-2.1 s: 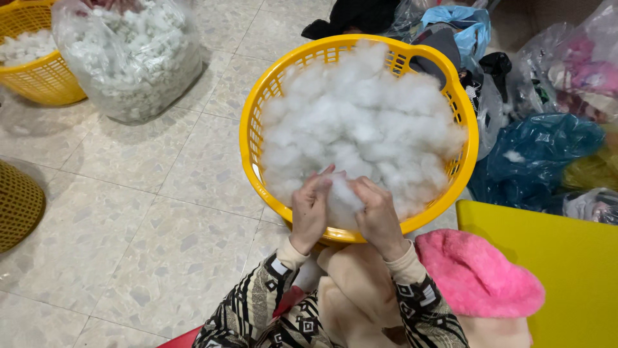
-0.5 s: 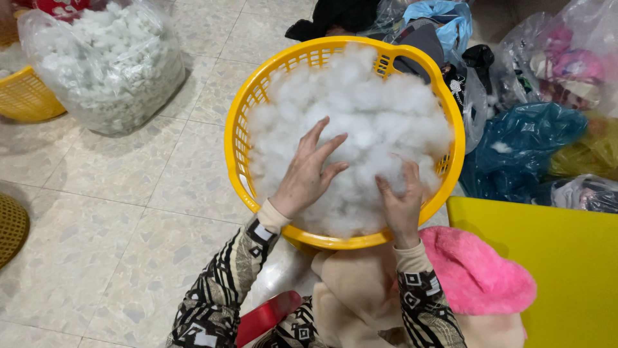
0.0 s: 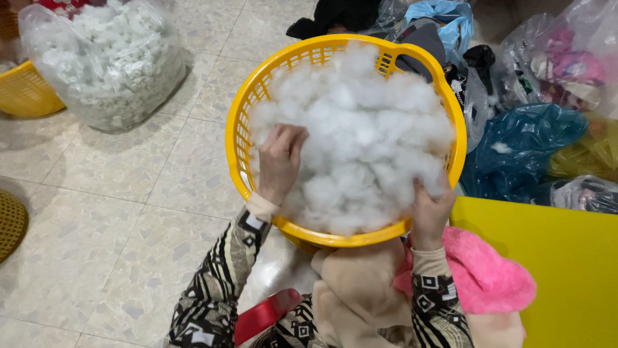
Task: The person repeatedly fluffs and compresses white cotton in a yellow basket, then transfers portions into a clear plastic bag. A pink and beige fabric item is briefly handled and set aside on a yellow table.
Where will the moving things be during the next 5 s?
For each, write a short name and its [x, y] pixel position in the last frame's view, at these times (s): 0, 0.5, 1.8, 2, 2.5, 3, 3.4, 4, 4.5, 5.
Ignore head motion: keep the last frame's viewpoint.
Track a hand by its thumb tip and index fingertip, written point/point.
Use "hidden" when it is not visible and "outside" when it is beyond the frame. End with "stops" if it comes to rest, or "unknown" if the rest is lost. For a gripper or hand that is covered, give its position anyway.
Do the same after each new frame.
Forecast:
white cotton stuffing: [425, 179] [424, 177] [427, 184] [438, 187] [438, 181] [433, 192] [445, 201] [448, 172] [357, 133] [357, 133]
left hand: [303, 136]/[303, 132] [364, 151]/[381, 92] [343, 89]/[341, 85] [384, 161]/[382, 120] [382, 163]/[386, 121] [325, 152]/[342, 138] [323, 149]/[317, 116] [351, 152]/[348, 127] [362, 188]/[361, 149] [379, 213]/[384, 191]
right hand: [416, 175]/[422, 162] [412, 180]/[425, 164] [417, 194]/[433, 172] [430, 193]/[441, 175] [428, 190]/[447, 173] [434, 196]/[439, 190] [454, 205]/[455, 191] [451, 177]/[459, 168] [393, 186]/[404, 164] [458, 230]/[500, 202]

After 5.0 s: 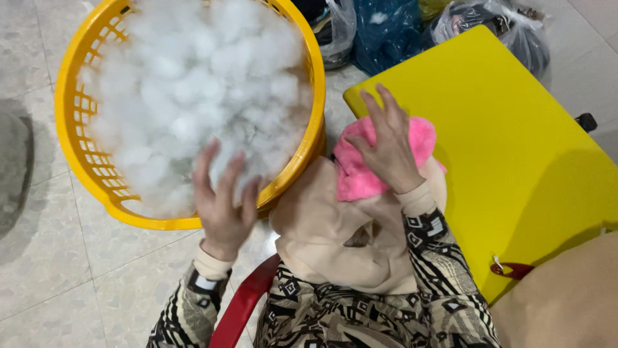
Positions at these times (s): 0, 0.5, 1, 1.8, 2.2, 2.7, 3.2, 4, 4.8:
pink and beige plush fabric: [362, 208] [365, 202] [386, 188] [385, 187] [388, 183] [385, 194] [352, 206] [506, 158] [552, 142]
left hand: [259, 180]/[243, 160] [311, 206]/[312, 198] [335, 243]/[334, 204] [356, 209]/[361, 200] [370, 210]/[371, 187] [371, 193]/[372, 174] [328, 223]/[329, 207] [460, 83]/[461, 53] [438, 109]/[435, 90]
right hand: [347, 140]/[363, 92] [423, 163]/[416, 149] [491, 157]/[503, 135] [388, 224]/[402, 230] [393, 225]/[395, 193] [452, 210]/[488, 200] [415, 214]/[408, 198] [589, 156]/outside outside

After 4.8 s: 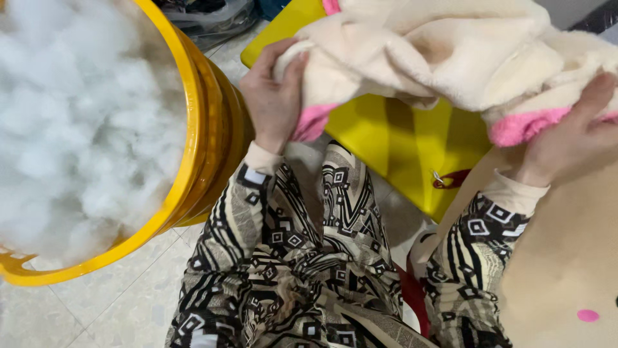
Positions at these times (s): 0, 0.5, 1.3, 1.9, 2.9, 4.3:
pink and beige plush fabric: [449, 58] [247, 97] stops
clear plastic bag with scraps and stuffing: hidden [284, 141] [276, 161] [272, 173] [208, 230] [171, 265]
white cotton stuffing: [87, 126] [87, 126] [87, 126] [87, 126] [87, 126] [101, 122]
left hand: [307, 65]/[298, 45] [287, 139]/[288, 125] [313, 169]/[317, 166] [261, 165]/[267, 153] [101, 328]/[93, 283] [161, 253]/[142, 221]
right hand: [596, 75]/[592, 66] [314, 163]/[310, 153] [297, 151]/[299, 148] [291, 166]/[287, 156] [194, 106]/[183, 95] [75, 145]/[58, 144]

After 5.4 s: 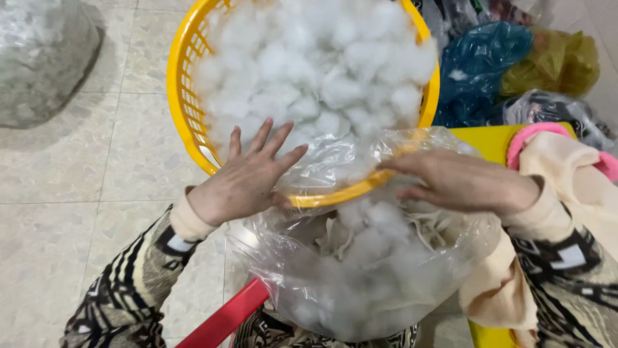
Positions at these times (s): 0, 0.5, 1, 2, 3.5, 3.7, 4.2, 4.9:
white cotton stuffing: [309, 77] [378, 68] [407, 151] [312, 56] [339, 180] [382, 201] [290, 71] [355, 125]
left hand: [285, 202]/[304, 141] [350, 128]/[346, 38] [344, 197]/[352, 191] [329, 146]/[344, 76] [302, 232]/[323, 191] [314, 211]/[321, 144] [269, 129]/[236, 62] [311, 128]/[334, 101]
right hand: [399, 193]/[380, 154] [380, 72]/[381, 48] [440, 117]/[440, 107] [382, 158]/[377, 97] [386, 202]/[361, 175] [389, 241]/[373, 223] [347, 165]/[329, 105] [403, 105]/[399, 29]

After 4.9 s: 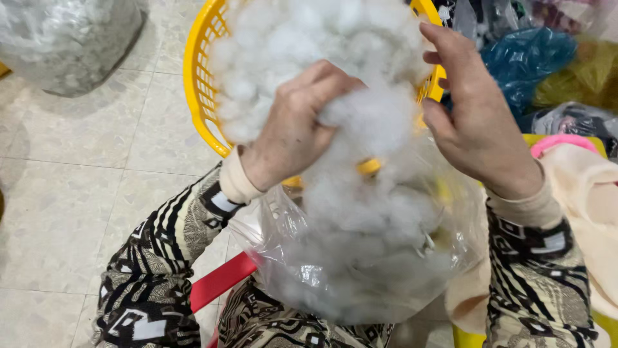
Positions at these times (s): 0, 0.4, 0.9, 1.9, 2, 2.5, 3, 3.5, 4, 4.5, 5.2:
clear plastic bag with scraps and stuffing: [352, 242] [352, 242] [352, 242] [352, 242] [352, 242] [352, 242] [372, 264] [385, 251] [367, 247] [367, 247] [371, 232]
white cotton stuffing: [372, 121] [378, 179] [367, 204] [335, 72] [341, 67] [412, 178] [418, 218] [417, 204] [397, 99] [421, 81] [390, 215]
left hand: [329, 119]/[353, 94] [364, 232]/[389, 175] [319, 231]/[338, 212] [331, 65]/[342, 47] [326, 69]/[341, 53] [380, 198]/[401, 156] [341, 262]/[381, 241] [390, 261]/[424, 225] [308, 291]/[326, 275] [393, 138]/[385, 47] [306, 249]/[303, 247]
right hand: [420, 105]/[423, 31] [395, 232]/[386, 183] [419, 233]/[407, 215] [387, 142]/[390, 97] [385, 125]/[398, 66] [422, 188]/[414, 147] [457, 264]/[442, 231] [469, 203]/[466, 176] [392, 145]/[397, 109] [435, 94]/[436, 76] [458, 237]/[449, 228]

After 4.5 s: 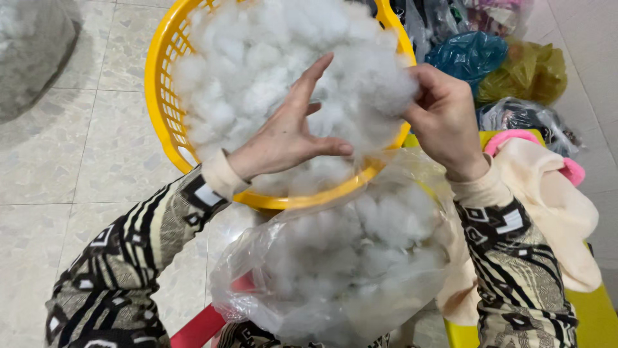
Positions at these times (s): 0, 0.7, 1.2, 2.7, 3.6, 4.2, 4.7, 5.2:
clear plastic bag with scraps and stuffing: [338, 261] [344, 245] [347, 227] stops
white cotton stuffing: [379, 92] [362, 227] [293, 97] [400, 168] [311, 67] [354, 22] [357, 56] [406, 145]
left hand: [356, 154]/[338, 63] [281, 270]/[278, 267] [327, 223]/[363, 183] [350, 150]/[379, 141] [297, 124]/[312, 75] [298, 115]/[294, 55] [344, 105]/[314, 16] [343, 168]/[342, 151]
right hand: [392, 104]/[392, 86] [428, 240]/[419, 231] [394, 249]/[375, 227] [419, 178]/[418, 170] [403, 137]/[406, 91] [358, 51]/[361, 36] [373, 81]/[376, 34] [435, 168]/[432, 149]

